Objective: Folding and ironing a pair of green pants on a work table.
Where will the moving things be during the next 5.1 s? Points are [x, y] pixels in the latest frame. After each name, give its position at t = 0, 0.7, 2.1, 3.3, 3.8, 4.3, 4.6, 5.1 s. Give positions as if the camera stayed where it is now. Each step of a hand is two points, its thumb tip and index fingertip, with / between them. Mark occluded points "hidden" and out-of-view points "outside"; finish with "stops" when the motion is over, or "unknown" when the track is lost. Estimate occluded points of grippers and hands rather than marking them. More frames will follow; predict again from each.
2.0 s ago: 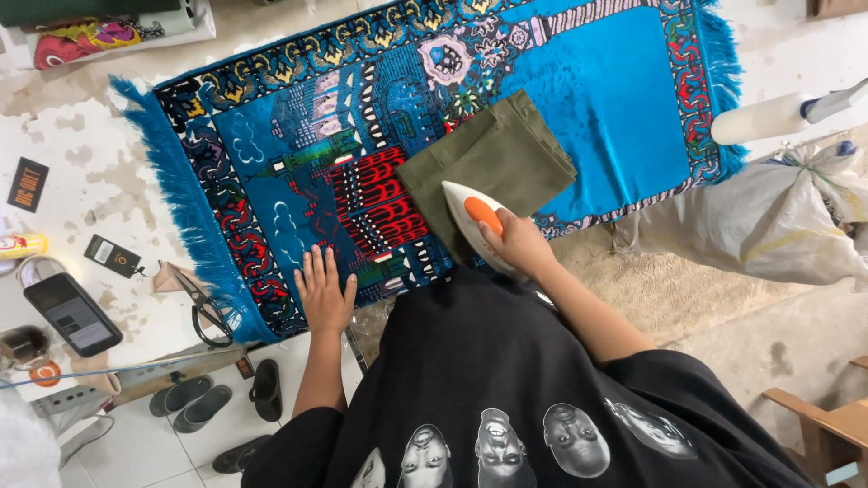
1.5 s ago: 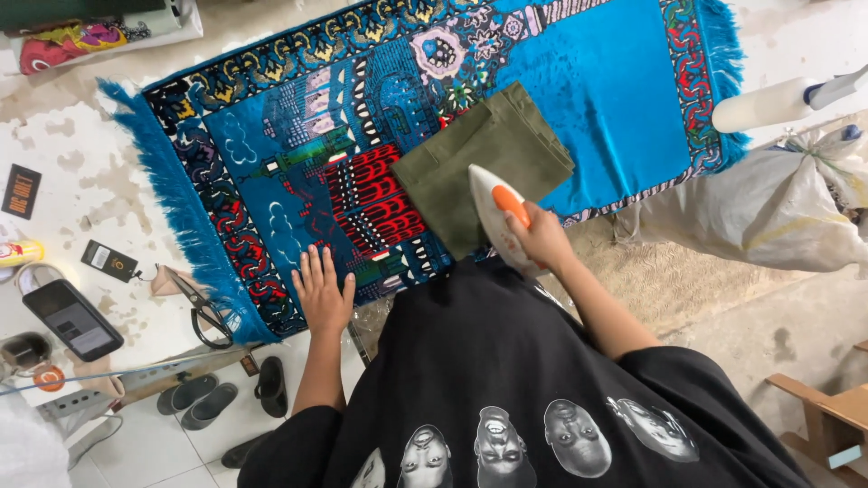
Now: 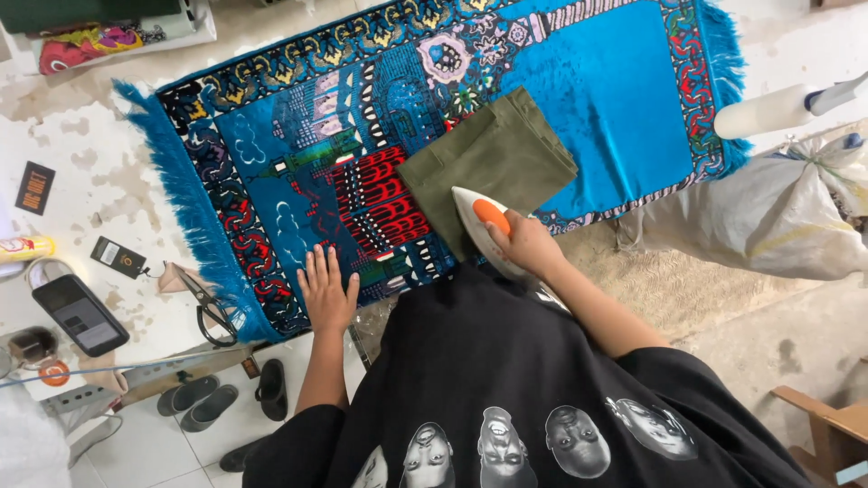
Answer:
white iron with orange handle: [488, 228] [486, 208] [497, 216] [452, 210] [448, 213] [449, 206] [458, 198] [449, 203]
left hand: [354, 274]/[330, 247] [355, 273]/[332, 248] [356, 273]/[332, 248] [404, 181]/[408, 177] [406, 202]/[406, 178] [390, 202]/[391, 172] stops
right hand: [490, 229]/[506, 230] [484, 201]/[498, 210] [496, 214]/[514, 219] [465, 185]/[462, 204] [462, 185]/[459, 204] [460, 178]/[457, 195] [470, 171]/[467, 189] [457, 178]/[457, 196]

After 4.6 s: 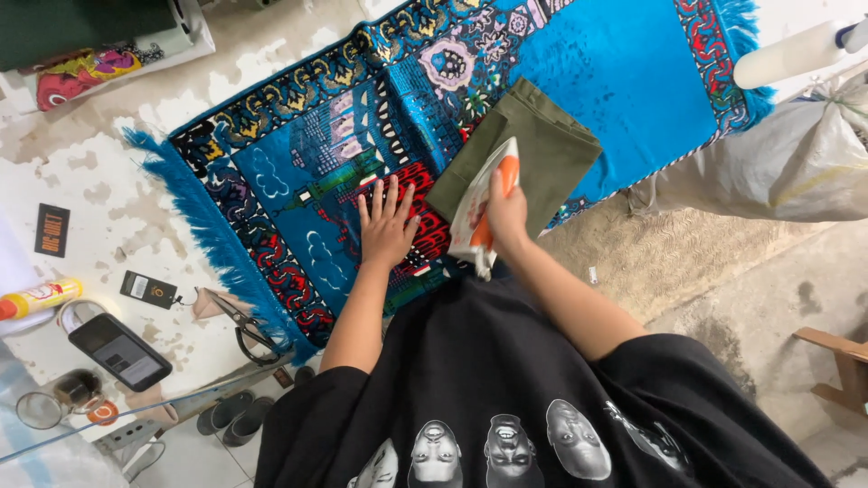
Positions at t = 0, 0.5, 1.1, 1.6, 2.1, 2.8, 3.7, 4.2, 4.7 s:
white iron with orange handle: [487, 201] [480, 208] [467, 227] [472, 224] [474, 223] [478, 212] [503, 218] [545, 179] [536, 240]
right hand: [497, 173]/[494, 190] [485, 182]/[485, 199] [470, 200]/[472, 215] [472, 200]/[474, 216] [473, 201]/[474, 220] [483, 183]/[483, 199] [509, 192]/[513, 207] [545, 152]/[550, 163] [540, 244]/[547, 237]

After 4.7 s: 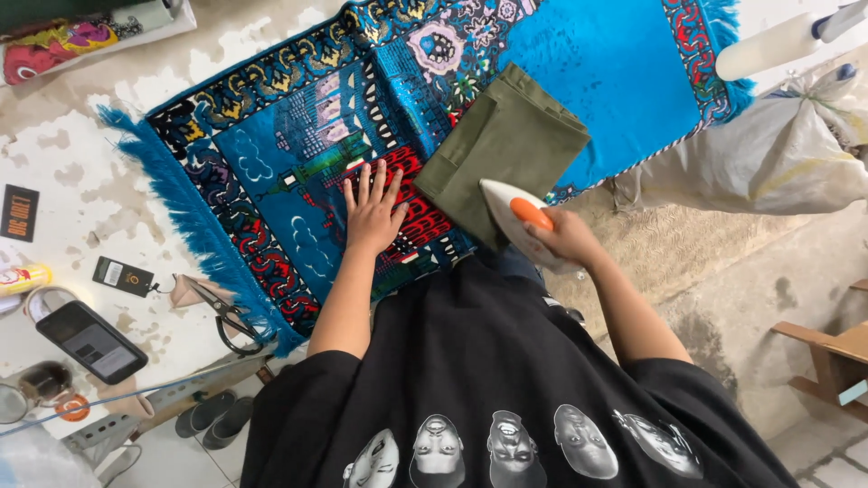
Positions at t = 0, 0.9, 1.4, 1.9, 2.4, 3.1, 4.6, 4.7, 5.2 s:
white iron with orange handle: [523, 222] [660, 201] [693, 157] [706, 67] [688, 110] stops
folded green pants: [502, 155] [512, 158] [541, 150] [541, 155] [527, 157] [521, 156] [508, 157] [504, 161] [494, 158]
left hand: [407, 203]/[401, 170] [496, 193]/[469, 191] [537, 179]/[504, 160] [516, 171]/[510, 165] [518, 190]/[488, 176] [518, 205]/[493, 181] [459, 197]/[468, 190] [458, 198]/[467, 191] [468, 194]/[440, 176]
right hand: [528, 228]/[534, 222] [663, 195]/[658, 209] [683, 169]/[683, 182] [682, 82]/[700, 75] [644, 132]/[675, 123] [571, 146]/[550, 128] [508, 157]/[489, 132] [519, 127]/[511, 95] [539, 139]/[558, 134]

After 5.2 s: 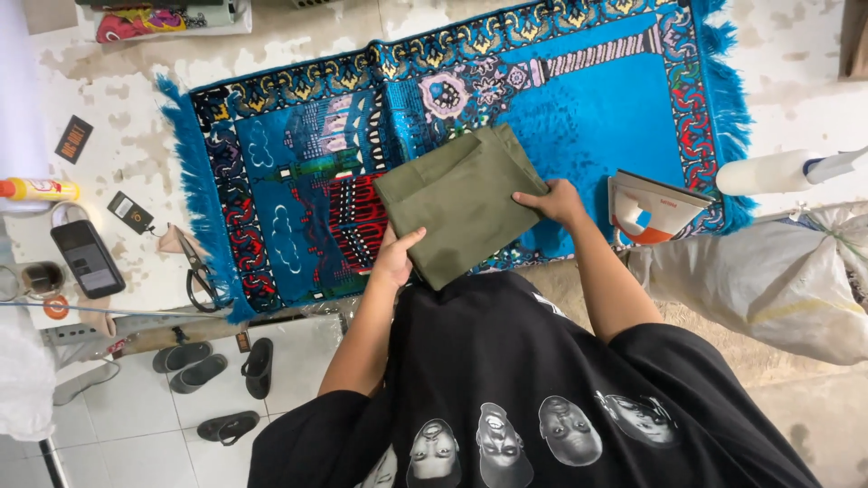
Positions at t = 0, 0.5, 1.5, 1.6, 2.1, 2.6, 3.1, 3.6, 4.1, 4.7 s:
white iron with orange handle: [651, 210] [651, 210] [545, 224] [523, 232] [524, 237] [525, 238] [523, 241] [523, 244] [526, 253] [529, 246]
folded green pants: [461, 203] [484, 167] [496, 172] stops
left hand: [426, 228]/[409, 206] [472, 266]/[449, 241] [434, 217]/[423, 207] [444, 237]/[434, 227] stops
right hand: [509, 198]/[534, 199] [537, 195]/[549, 188] [563, 221]/[560, 214] [524, 228]/[534, 221] [524, 236]/[538, 235] [525, 235]/[540, 239] [522, 237]/[538, 239] [525, 242]/[540, 245] [526, 253]/[543, 257] [530, 245]/[545, 249]

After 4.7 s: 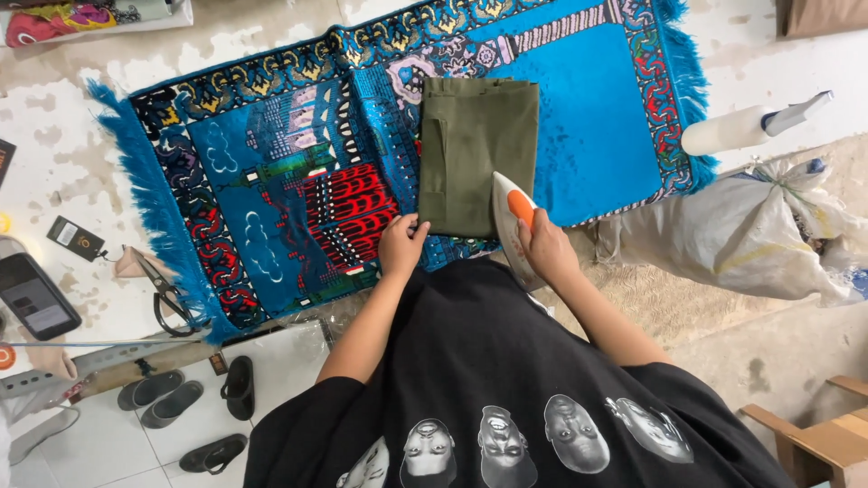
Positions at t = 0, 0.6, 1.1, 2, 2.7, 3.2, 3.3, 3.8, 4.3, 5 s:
white iron with orange handle: [518, 225] [578, 143] [513, 170] [514, 127] [451, 172] [450, 183] stops
right hand: [520, 223]/[534, 226] [578, 132]/[589, 134] [529, 181]/[531, 163] [519, 144]/[521, 128] [466, 174]/[459, 160] [463, 182]/[461, 166] [469, 183]/[461, 166] [468, 182]/[460, 166] [464, 176]/[455, 162] [468, 182]/[460, 166]

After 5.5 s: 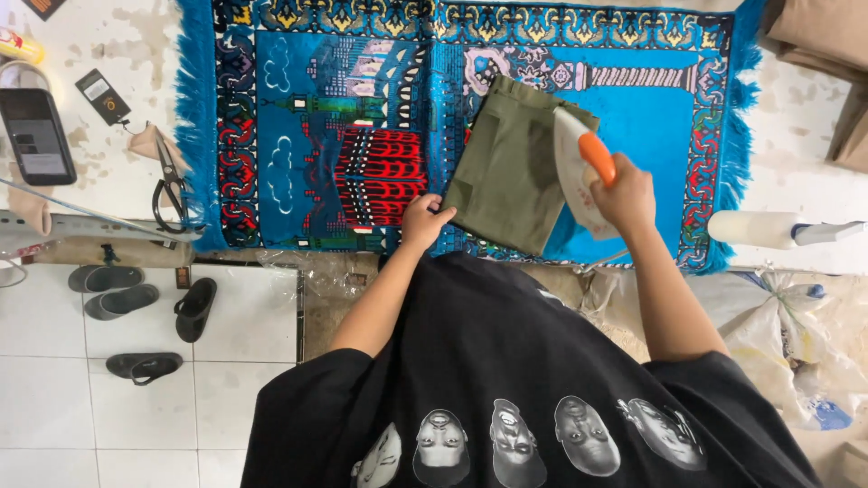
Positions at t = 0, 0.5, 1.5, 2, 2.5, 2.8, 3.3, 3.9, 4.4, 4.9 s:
white iron with orange handle: [586, 169] [524, 247] [558, 202] [688, 173] [574, 262] [561, 254] [577, 247] [577, 249] [565, 268] [567, 264]
left hand: [455, 211]/[440, 201] [451, 209]/[440, 200] [450, 208]/[438, 202] [459, 207]/[442, 209] [478, 237]/[461, 229] stops
right hand: [596, 183]/[606, 171] [531, 262]/[538, 251] [571, 215]/[579, 206] [683, 190]/[703, 184] [585, 264]/[587, 272] [565, 267]/[575, 267] [580, 257]/[587, 256] [580, 261]/[588, 249] [566, 286]/[574, 277] [567, 283]/[576, 276]

